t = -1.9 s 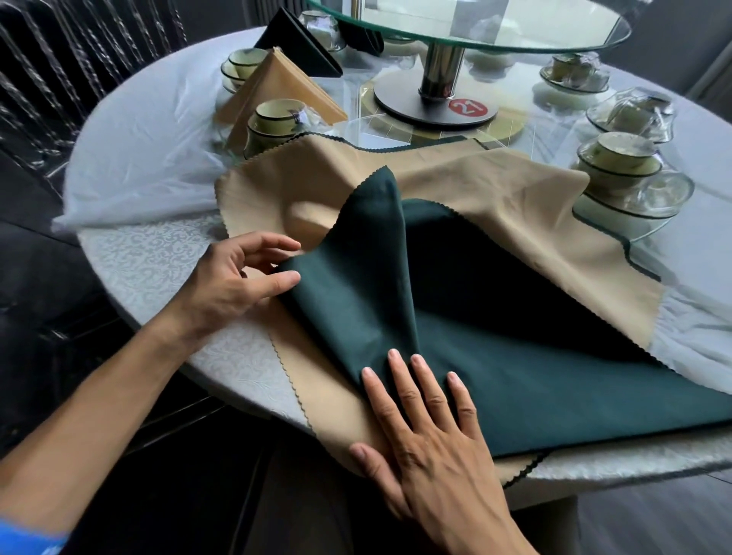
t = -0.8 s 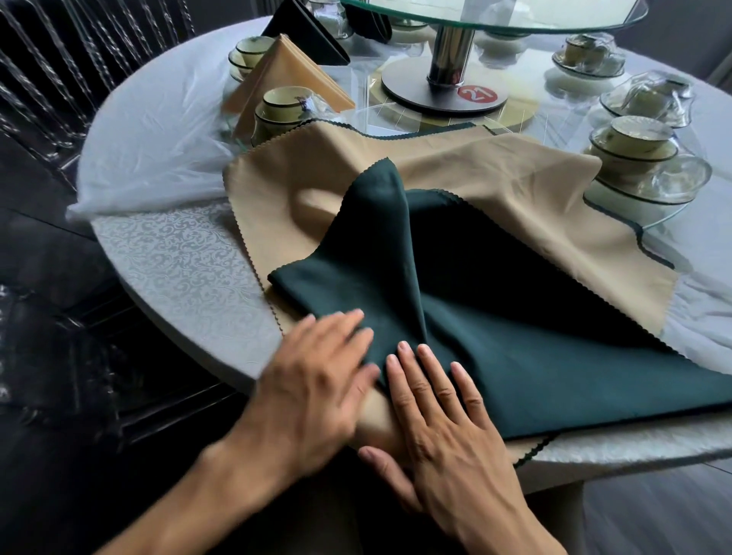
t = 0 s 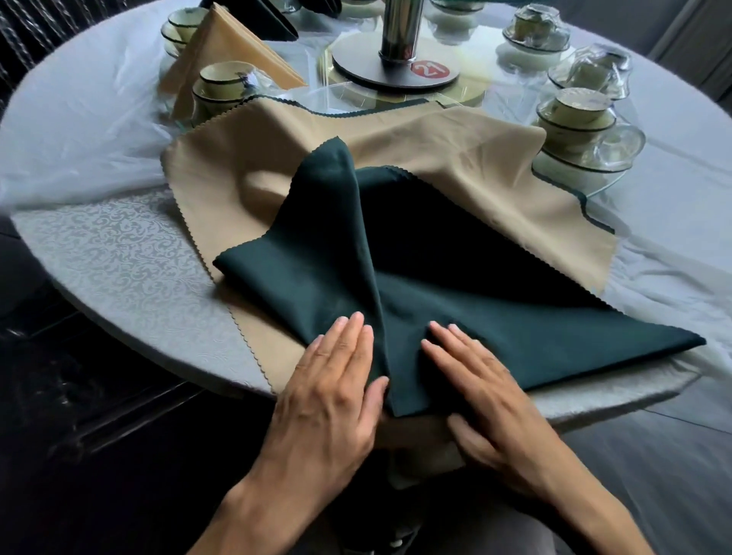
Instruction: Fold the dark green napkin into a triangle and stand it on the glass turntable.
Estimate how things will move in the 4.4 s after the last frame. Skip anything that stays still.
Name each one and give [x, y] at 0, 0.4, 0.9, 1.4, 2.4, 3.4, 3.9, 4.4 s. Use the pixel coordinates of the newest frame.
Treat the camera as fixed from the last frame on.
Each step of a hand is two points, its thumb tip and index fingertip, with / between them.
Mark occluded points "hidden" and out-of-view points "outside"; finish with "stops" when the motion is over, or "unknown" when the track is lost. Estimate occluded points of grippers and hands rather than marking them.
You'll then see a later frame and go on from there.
dark green napkin: [417, 286] [405, 284] [401, 282] [324, 290] [339, 311] [469, 286] [462, 279] [470, 288]
left hand: [381, 382]/[361, 331] [409, 418]/[363, 336] [309, 405]/[352, 346] [224, 424]/[293, 355] [246, 396]/[303, 381] [365, 349]/[364, 318] [359, 345]/[361, 334] [355, 357]/[363, 339]
right hand: [469, 405]/[436, 336] [623, 336]/[607, 322] [664, 246]/[658, 215] [378, 177]/[364, 132] [381, 211]/[383, 218] [578, 211]/[581, 258] [540, 271]/[541, 245] [367, 370]/[383, 336]

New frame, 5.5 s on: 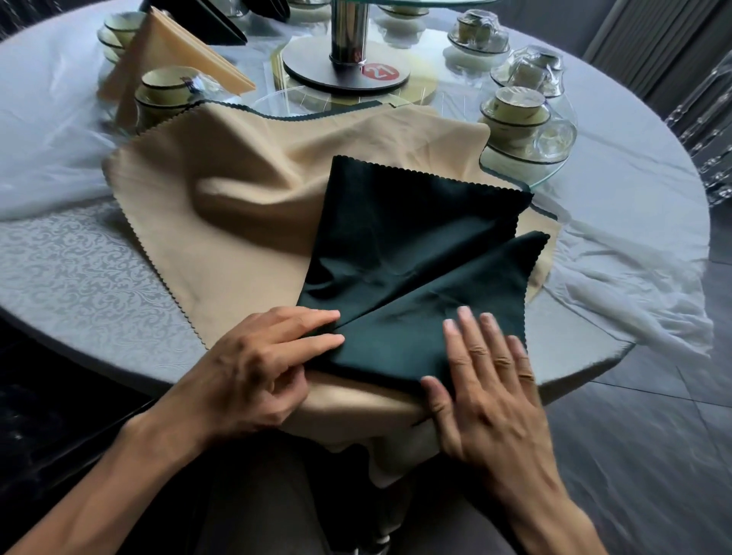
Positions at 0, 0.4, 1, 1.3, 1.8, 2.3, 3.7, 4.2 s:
dark green napkin: [423, 275] [425, 279] [390, 325] [397, 356] [376, 348] [372, 349] [370, 353] [386, 289]
left hand: [302, 363]/[336, 336] [287, 327]/[345, 305] [438, 194]/[444, 167] [396, 242]/[399, 243] [393, 254]/[392, 251] [377, 259]/[386, 255] [337, 305]/[331, 295] [344, 223]/[356, 212]
right hand: [428, 371]/[453, 322] [378, 380]/[386, 329] [528, 314]/[536, 336] [459, 293]/[437, 287] [413, 256]/[430, 271] [389, 251]/[386, 261] [407, 290]/[422, 289] [428, 213]/[432, 213]

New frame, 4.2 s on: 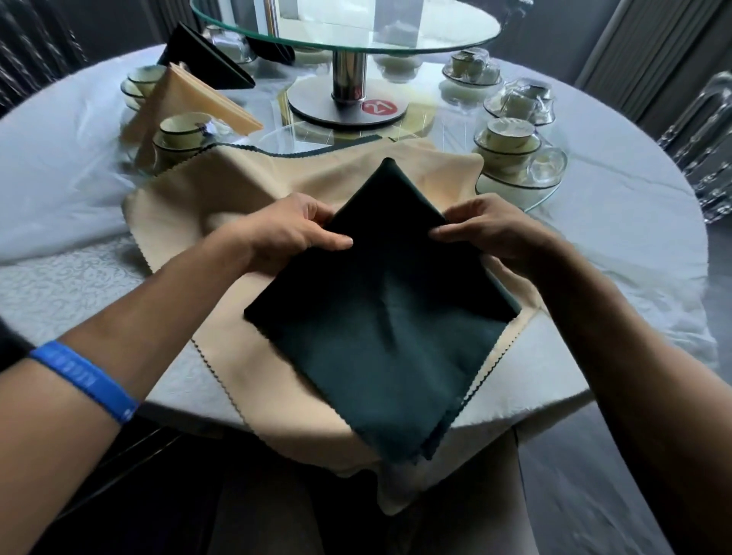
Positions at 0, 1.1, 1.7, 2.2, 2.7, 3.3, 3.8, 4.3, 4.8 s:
dark green napkin: [387, 315] [392, 376] [385, 358] [380, 354] [391, 345] [395, 339] [397, 358] [397, 364] [388, 351]
left hand: [345, 252]/[356, 242] [383, 322]/[380, 306] [364, 307]/[358, 298] [355, 454]/[386, 382] [369, 406]/[406, 370] [397, 359]/[414, 342] [367, 451]/[416, 399] [395, 328]/[387, 312] [421, 394]/[396, 341]
right hand: [424, 241]/[429, 240] [418, 323]/[416, 308] [419, 298]/[438, 297] [448, 308]/[447, 285] [433, 430]/[428, 410] [398, 432]/[403, 426] [457, 430]/[452, 442] [413, 328]/[415, 317] [411, 313]/[406, 295]

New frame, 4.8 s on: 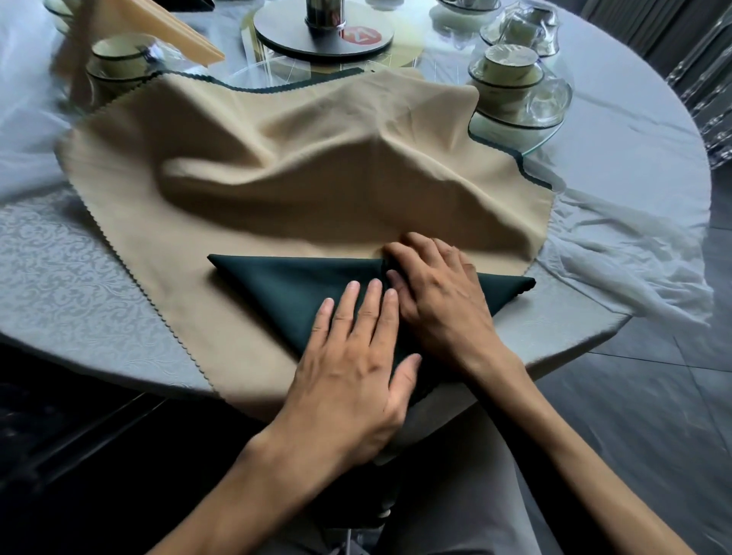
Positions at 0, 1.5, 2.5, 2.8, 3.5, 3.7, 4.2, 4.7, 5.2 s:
dark green napkin: [372, 309] [376, 325] [378, 318] [377, 318] [387, 305] stops
left hand: [407, 353]/[381, 299] [360, 270]/[404, 281] [371, 286]/[408, 263] [350, 268]/[417, 270] [361, 300]/[360, 258] [336, 353]/[338, 318] [307, 351]/[321, 327] [297, 350]/[301, 340] [306, 354]/[295, 346]
right hand: [396, 268]/[391, 248] [370, 352]/[368, 309] [366, 361]/[368, 305] [367, 364]/[382, 289] [441, 291]/[432, 251] [464, 343]/[450, 298] [491, 327]/[484, 318] [500, 345]/[482, 313] [489, 341]/[486, 313]

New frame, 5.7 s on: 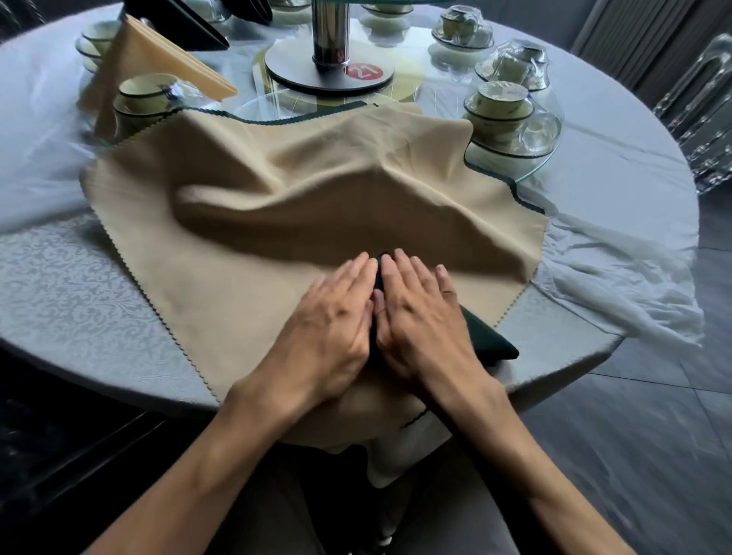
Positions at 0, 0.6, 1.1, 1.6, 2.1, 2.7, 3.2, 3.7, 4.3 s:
dark green napkin: [383, 324] [393, 319] [403, 331] [405, 274] [385, 322] [384, 317] [380, 316] [387, 324] [409, 203]
left hand: [367, 309]/[366, 272] [360, 300]/[357, 281] [385, 330]/[396, 331] [413, 305]/[409, 282] [338, 309]/[333, 280] [338, 366]/[322, 361] [361, 302]/[363, 279] [356, 307]/[357, 274] [378, 153]/[379, 149]
right hand: [382, 296]/[391, 253] [459, 319]/[465, 273] [461, 317]/[475, 313] [438, 258]/[412, 248] [414, 280]/[425, 267] [470, 343]/[470, 336] [394, 293]/[399, 260] [441, 318]/[452, 293] [427, 208]/[418, 205]

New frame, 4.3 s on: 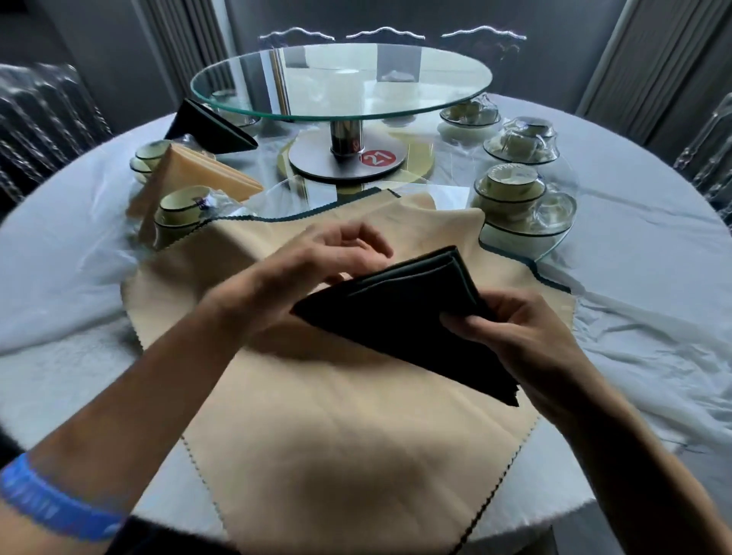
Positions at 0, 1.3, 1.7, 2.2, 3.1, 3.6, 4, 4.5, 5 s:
dark green napkin: [421, 315] [451, 172] [319, 243] [302, 261] [302, 230] [303, 229] [302, 227] [290, 233] [290, 233]
stack of beige and green napkins: [349, 349] [355, 406] [342, 425] [324, 409] [324, 409] [324, 409] [324, 409] [324, 409] [331, 432]
round glass turntable: [347, 183] [347, 183] [347, 183] [347, 183] [347, 183] [347, 183] [347, 183] [339, 195] [329, 201]
left hand: [387, 274]/[388, 264] [283, 368]/[309, 346] [280, 373]/[275, 335] [305, 303]/[305, 294] [288, 267]/[288, 276] [257, 278]/[260, 276] [263, 284]/[252, 278] [255, 289]/[230, 267] [286, 293]/[280, 263]
right hand: [440, 319]/[430, 318] [450, 174]/[437, 161] [324, 236]/[323, 235] [295, 273]/[323, 289] [313, 276]/[323, 279] [314, 291]/[318, 290] [305, 289]/[325, 296] [334, 316]/[368, 327] [374, 343]/[442, 352]

